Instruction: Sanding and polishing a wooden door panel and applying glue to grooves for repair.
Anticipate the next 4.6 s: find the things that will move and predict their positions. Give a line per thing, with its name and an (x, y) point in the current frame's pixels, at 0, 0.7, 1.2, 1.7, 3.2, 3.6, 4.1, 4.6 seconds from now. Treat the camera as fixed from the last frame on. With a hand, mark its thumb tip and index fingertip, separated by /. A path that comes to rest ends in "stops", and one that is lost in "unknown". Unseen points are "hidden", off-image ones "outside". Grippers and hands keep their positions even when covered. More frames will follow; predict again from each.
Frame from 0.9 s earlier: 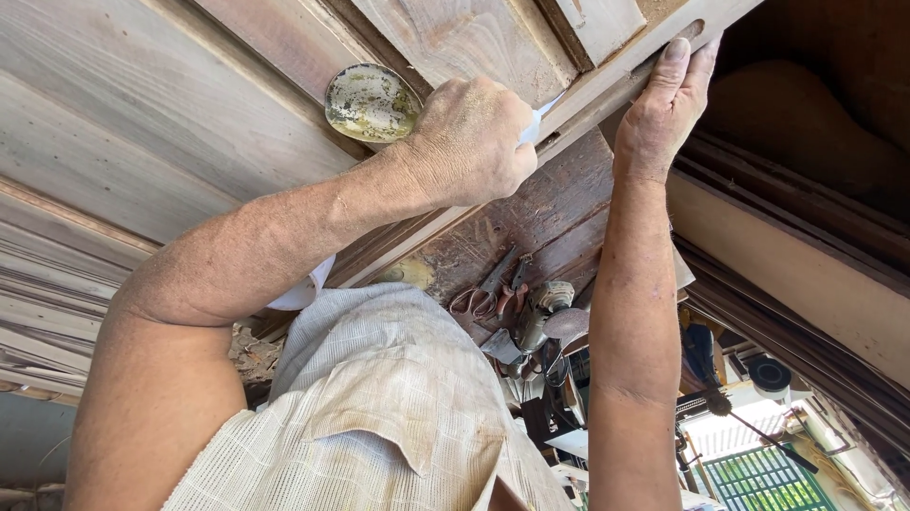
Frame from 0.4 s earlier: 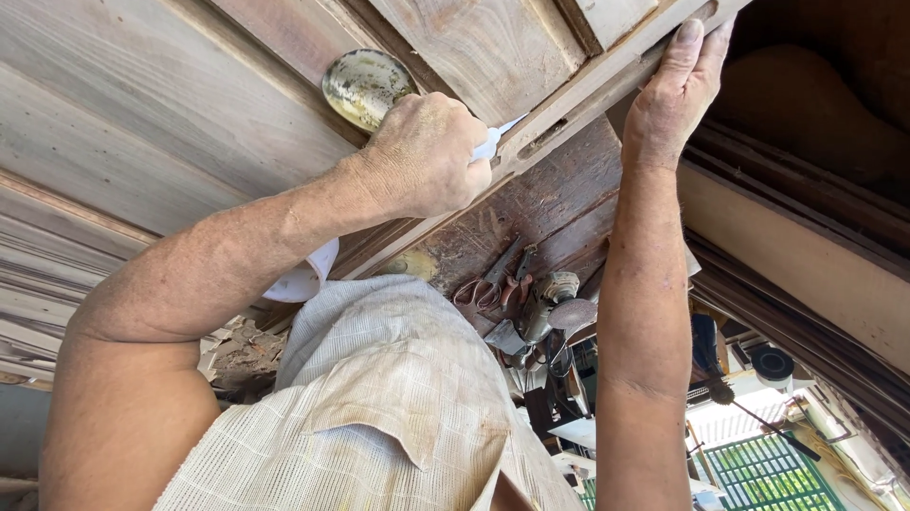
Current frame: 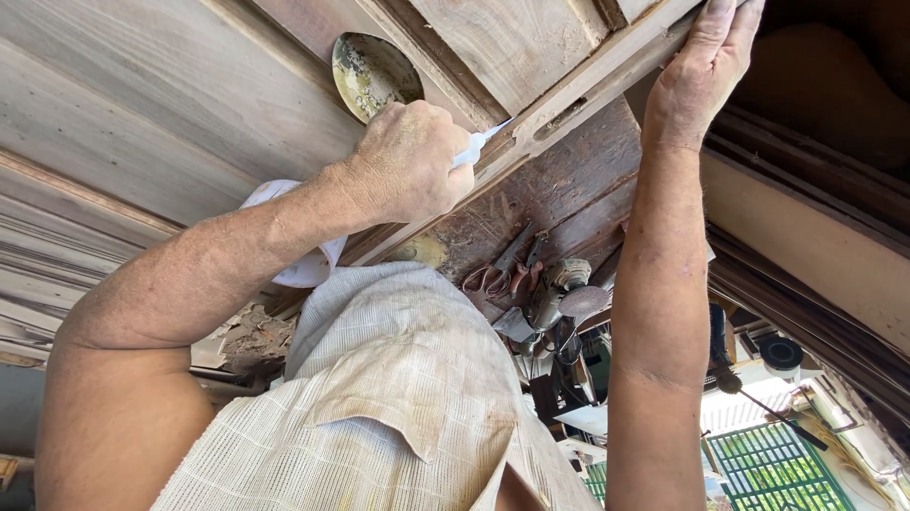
small white glue bottle: (469, 149) (461, 154) (485, 124) (479, 186) (476, 244) stops
round sandpaper disc with yellowish backing: (375, 77) (375, 77) (375, 77) (375, 77) (375, 77) (375, 77) (406, 81) (465, 242)
left hand: (459, 164)/(440, 168) (456, 165)/(436, 170) (480, 142)/(464, 154) (472, 220)/(450, 221) (281, 210)/(287, 216) (495, 127)/(479, 152) (411, 119)/(396, 138) (450, 275)/(449, 273)
right hand: (726, 3)/outside (732, 3)/outside (717, 2)/outside (592, 188)/(615, 142) (553, 207)/(583, 193) (595, 126)/(631, 116) (602, 128)/(647, 120) (465, 232)/(470, 222)

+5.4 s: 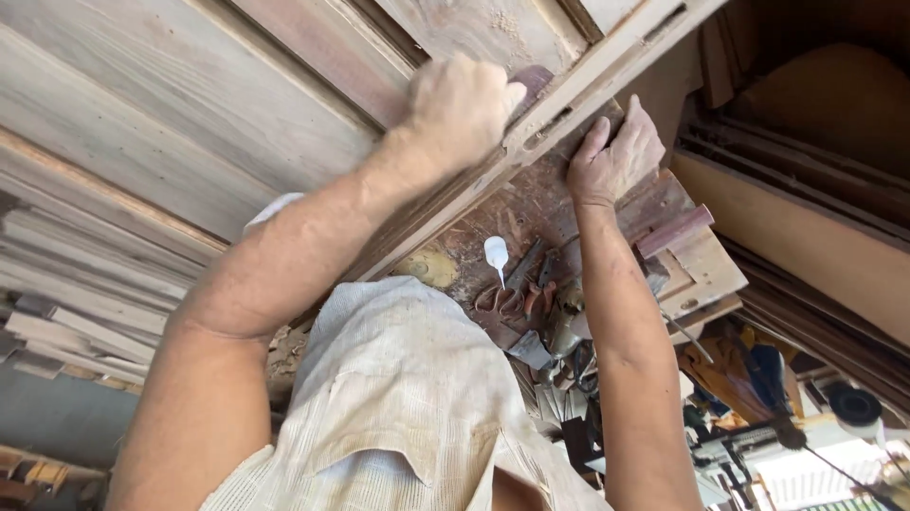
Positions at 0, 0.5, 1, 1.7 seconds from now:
round sandpaper disc with yellowish backing: (528, 88) (525, 107) (540, 95) hidden
left hand: (524, 93)/(493, 111) (536, 103)/(507, 123) (539, 100)/(510, 109) (477, 64)/(449, 101)

